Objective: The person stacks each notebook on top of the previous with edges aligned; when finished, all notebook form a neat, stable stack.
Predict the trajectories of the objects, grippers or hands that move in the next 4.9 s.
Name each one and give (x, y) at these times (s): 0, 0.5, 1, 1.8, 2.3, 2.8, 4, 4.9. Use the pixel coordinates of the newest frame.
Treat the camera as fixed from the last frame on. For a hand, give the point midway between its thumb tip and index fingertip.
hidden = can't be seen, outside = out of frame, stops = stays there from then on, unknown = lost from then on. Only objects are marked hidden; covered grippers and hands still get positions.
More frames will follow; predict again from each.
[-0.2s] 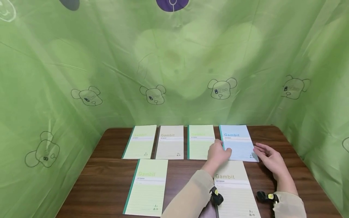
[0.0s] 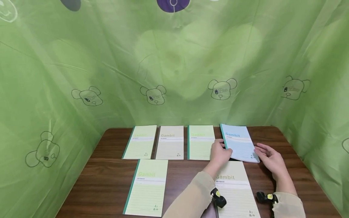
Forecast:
blue notebook: (239, 142) (241, 142) (239, 143) (220, 136) (204, 135) (201, 140) stops
left hand: (227, 146) (230, 146) (227, 147) (206, 144) (190, 143) (188, 148) stops
right hand: (256, 148) (256, 152) (253, 150) (236, 144) (219, 143) (215, 149) (216, 151) (218, 151)

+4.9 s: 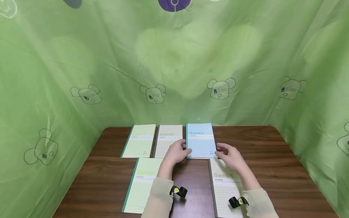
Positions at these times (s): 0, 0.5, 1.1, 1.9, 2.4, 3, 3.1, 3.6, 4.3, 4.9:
beige notebook with dark spine: (228, 187) (228, 187) (228, 187) (232, 187) (233, 184) (228, 176) (227, 175) (223, 169) (207, 145) (203, 135)
left hand: (188, 146) (196, 149) (204, 168) (211, 175) (217, 175) (211, 168) (210, 168) (206, 164) (191, 143) (188, 138)
right hand: (216, 150) (227, 156) (245, 168) (246, 175) (247, 175) (244, 171) (243, 170) (239, 165) (221, 145) (216, 137)

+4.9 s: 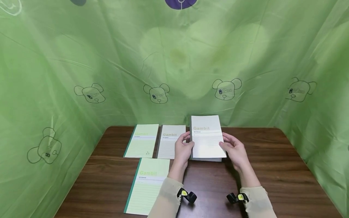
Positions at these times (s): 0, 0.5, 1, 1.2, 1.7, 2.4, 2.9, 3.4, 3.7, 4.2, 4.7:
beige notebook with dark spine: (208, 136) (206, 136) (207, 140) (207, 140) (207, 142) (206, 143) (204, 155) stops
light green notebook: (147, 185) (147, 185) (147, 185) (147, 185) (147, 185) (147, 185) (147, 185) (147, 185) (147, 185) (147, 185) (145, 193)
left hand: (191, 139) (189, 141) (189, 143) (190, 144) (191, 145) (191, 145) (193, 143) (177, 143) (162, 147) (132, 160) (131, 175)
right hand: (221, 139) (219, 138) (217, 142) (218, 143) (217, 144) (217, 145) (218, 145) (204, 149) (194, 160) (175, 170) (166, 176)

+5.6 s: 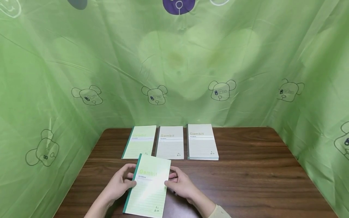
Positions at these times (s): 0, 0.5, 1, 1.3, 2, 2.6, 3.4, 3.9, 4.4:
light green notebook: (148, 185) (156, 169) (167, 158) (173, 149) (196, 132) (203, 136) (203, 138) stops
left hand: (135, 175) (138, 164) (150, 154) (156, 146) (180, 136) (189, 140) (188, 143) (188, 143) (180, 136)
right hand: (166, 176) (170, 169) (180, 159) (186, 151) (209, 138) (216, 141) (213, 143) (213, 144) (207, 138)

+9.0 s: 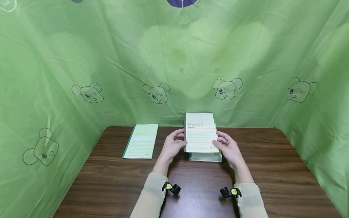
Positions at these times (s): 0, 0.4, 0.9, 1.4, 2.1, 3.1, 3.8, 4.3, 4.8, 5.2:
beige notebook with dark spine: (201, 133) (206, 137) (206, 139) stops
light green notebook: (141, 141) (141, 141) (141, 141) (141, 141) (141, 141) (141, 141) (136, 142) (136, 144) (139, 146) (142, 148)
left hand: (185, 137) (191, 141) (191, 143) (191, 144) (190, 143) (139, 141) (127, 144) (127, 145) (130, 149) (131, 151)
right hand: (214, 137) (218, 141) (218, 143) (218, 145) (218, 145) (166, 141) (154, 147) (155, 150) (156, 151) (158, 152)

